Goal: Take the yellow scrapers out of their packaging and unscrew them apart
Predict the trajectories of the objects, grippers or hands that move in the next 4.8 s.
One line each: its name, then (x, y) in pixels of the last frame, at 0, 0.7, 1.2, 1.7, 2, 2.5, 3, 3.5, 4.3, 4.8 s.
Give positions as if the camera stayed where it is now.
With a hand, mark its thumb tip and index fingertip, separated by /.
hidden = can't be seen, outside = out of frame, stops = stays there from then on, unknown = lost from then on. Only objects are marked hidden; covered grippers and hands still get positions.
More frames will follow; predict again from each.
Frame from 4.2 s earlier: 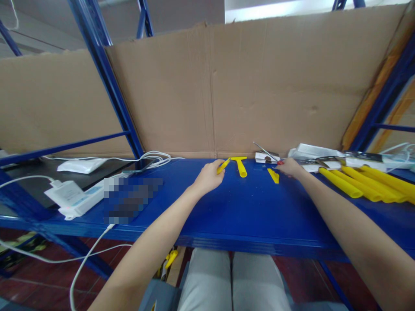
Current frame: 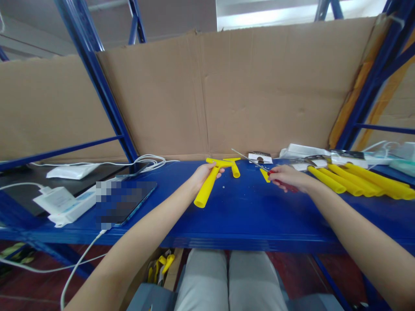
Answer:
red-handled screwdriver: (267, 171) (268, 185) stops
small silver screw: (223, 187) (223, 187) (223, 187) (223, 187) (224, 189) (256, 163) hidden hidden hidden hidden
left hand: (215, 164)/(223, 165) (205, 164)/(211, 165) (203, 163)/(210, 163) (204, 164)/(211, 164) (204, 164)/(211, 162) (204, 163)/(210, 162) (204, 163)/(210, 162) (205, 163)/(211, 162) stops
right hand: (270, 179)/(273, 181) (276, 191)/(277, 190) (272, 189)/(271, 186) (232, 191)/(230, 190) (225, 187)/(226, 192) (256, 163)/(257, 167) (257, 166)/(259, 169) (263, 162)/(263, 165) (270, 176)/(269, 178) (265, 176)/(270, 180)

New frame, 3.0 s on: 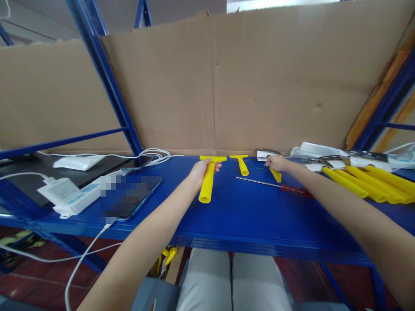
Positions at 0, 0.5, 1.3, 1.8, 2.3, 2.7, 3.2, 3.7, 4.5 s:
small yellow clamp plate: (276, 175) (276, 175) (276, 175) (276, 175) (270, 173) (266, 171) stops
right hand: (265, 165)/(267, 168) (272, 161)/(272, 164) (279, 176)/(277, 178) (275, 176)/(279, 180) (272, 175)/(267, 174) (268, 173)/(264, 173) (269, 173)/(263, 170) (291, 172)/(289, 174) (296, 177)/(285, 171)

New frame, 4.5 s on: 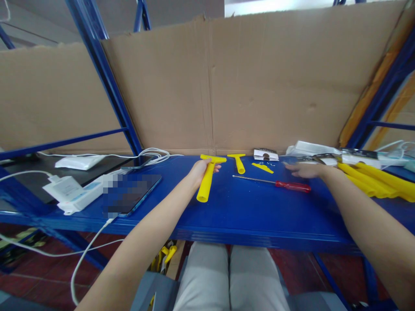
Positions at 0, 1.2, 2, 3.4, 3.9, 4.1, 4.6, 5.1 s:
red-handled screwdriver: (272, 182) (272, 182) (272, 168) (260, 165) (260, 166) (261, 166) (257, 171) (256, 171)
left hand: (211, 159)/(217, 158) (213, 161)/(218, 160) (219, 161)/(211, 156) (220, 163)/(214, 158) (218, 163)/(214, 158) (218, 162)/(214, 158) (217, 162)/(215, 159) (215, 161)/(213, 157)
right hand: (291, 174)/(281, 169) (278, 169)/(289, 176) (279, 174)/(285, 175) (270, 172)/(272, 172) (271, 171)/(273, 172) (274, 172)/(275, 172) (266, 176)/(266, 180) (263, 177)/(264, 177)

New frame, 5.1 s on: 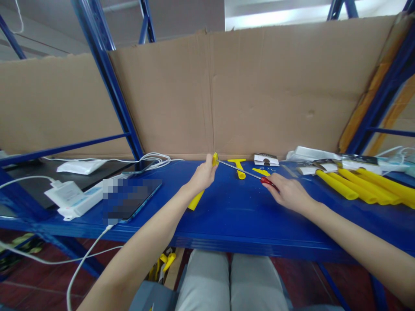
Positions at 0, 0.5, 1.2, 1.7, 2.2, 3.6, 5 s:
right hand: (264, 183)/(265, 183) (265, 183)/(267, 182) (264, 184)/(265, 186) (267, 182)/(263, 180) (264, 183)/(262, 181) (269, 184)/(272, 186) (265, 183)/(266, 188)

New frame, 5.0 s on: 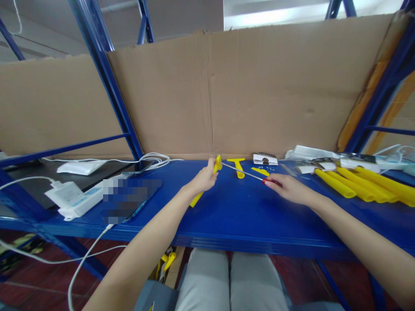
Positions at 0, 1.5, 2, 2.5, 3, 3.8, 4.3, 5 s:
yellow T-shaped scraper: (207, 180) (207, 179) (207, 177) (210, 172) (210, 171) (206, 173) stops

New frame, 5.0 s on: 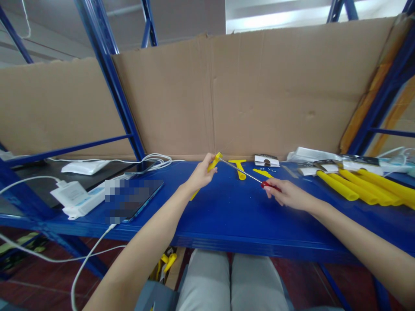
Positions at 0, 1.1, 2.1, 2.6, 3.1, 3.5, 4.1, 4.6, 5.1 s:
red-handled screwdriver: (259, 181) (258, 182) (261, 181) (260, 180) (260, 177) stops
left hand: (217, 169)/(217, 161) (218, 167)/(219, 156) (218, 168)/(221, 152) (218, 168)/(221, 152) (217, 166)/(219, 151) (219, 166)/(222, 151) stops
right hand: (263, 186)/(268, 194) (262, 188)/(263, 191) (262, 187)/(266, 187) (265, 187)/(269, 191) (267, 183)/(266, 187) (269, 180)/(267, 178) (269, 183)/(270, 183) stops

